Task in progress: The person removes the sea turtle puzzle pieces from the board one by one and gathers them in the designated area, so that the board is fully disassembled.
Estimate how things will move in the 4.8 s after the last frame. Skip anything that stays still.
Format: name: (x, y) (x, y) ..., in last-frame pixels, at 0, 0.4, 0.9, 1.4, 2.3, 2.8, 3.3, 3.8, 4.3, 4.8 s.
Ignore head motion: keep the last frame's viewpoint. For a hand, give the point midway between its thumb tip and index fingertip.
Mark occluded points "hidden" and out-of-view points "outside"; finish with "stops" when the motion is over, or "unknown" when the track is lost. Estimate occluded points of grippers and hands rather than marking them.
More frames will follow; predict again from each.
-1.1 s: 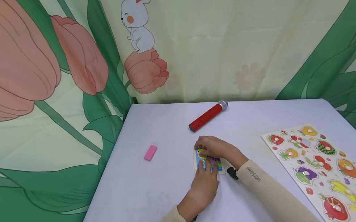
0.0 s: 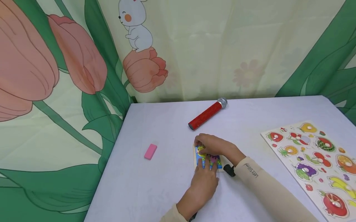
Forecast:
puzzle piece with yellow turtle face: (200, 150) (198, 148) (223, 138) stops
blue and yellow edge puzzle piece: (208, 149) (208, 149) (208, 149) (208, 149) (207, 149) (207, 149) (208, 149) (207, 149) (226, 137) (232, 138)
right hand: (200, 151) (200, 147) (225, 135) (223, 136) (206, 152) (207, 152) (210, 151) (208, 151) (226, 138) (234, 137)

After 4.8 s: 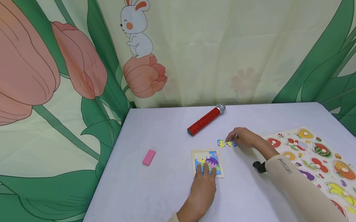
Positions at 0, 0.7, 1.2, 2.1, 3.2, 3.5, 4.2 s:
blue corner puzzle piece with purple tip: (214, 155) (214, 155) (214, 155) (227, 146) (243, 143) stops
left hand: (218, 179) (218, 179) (218, 178) (217, 179) (217, 179) (218, 180) (222, 186)
right hand: (232, 142) (228, 140) (214, 160) (228, 145) (244, 140) (229, 141) (200, 163)

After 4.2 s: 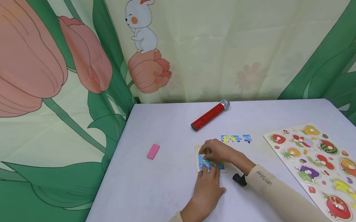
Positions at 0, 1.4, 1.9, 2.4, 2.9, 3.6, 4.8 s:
blue puzzle piece with yellow turtle chin: (202, 158) (227, 149) stops
purple and green centre puzzle piece: (211, 157) (211, 157) (211, 157) (211, 157) (211, 157) (211, 156) (239, 148)
right hand: (204, 158) (230, 148) (229, 147) (226, 148) (212, 157) (212, 156) (241, 145)

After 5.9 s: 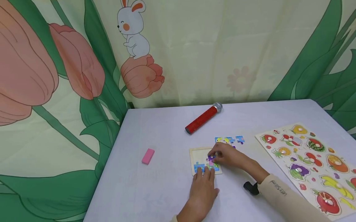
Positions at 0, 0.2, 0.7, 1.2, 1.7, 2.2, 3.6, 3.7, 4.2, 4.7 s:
puzzle piece with purple turtle shell: (211, 159) (212, 158) (213, 157) (239, 148) (244, 148) stops
left hand: (219, 182) (219, 182) (219, 182) (219, 182) (219, 182) (219, 183) (196, 162) stops
right hand: (213, 159) (213, 160) (216, 155) (241, 146) (246, 147) (245, 148) (208, 162) (204, 164) (200, 168) (199, 167)

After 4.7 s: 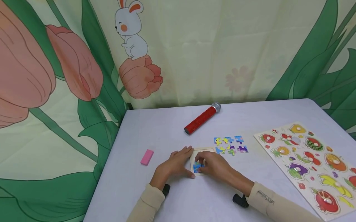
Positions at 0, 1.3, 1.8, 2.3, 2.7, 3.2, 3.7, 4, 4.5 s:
plain blue corner puzzle piece: (197, 167) (225, 163) (224, 164) hidden hidden hidden hidden (226, 164) (226, 164)
blue puzzle piece with green turtle foot: (204, 168) (204, 168) (204, 168) (204, 168) (204, 168) (204, 168) (204, 167) (219, 159) (236, 162)
right hand: (198, 168) (228, 162) (226, 162) (212, 165) (208, 170) (208, 170) (209, 166) (221, 158) (239, 159)

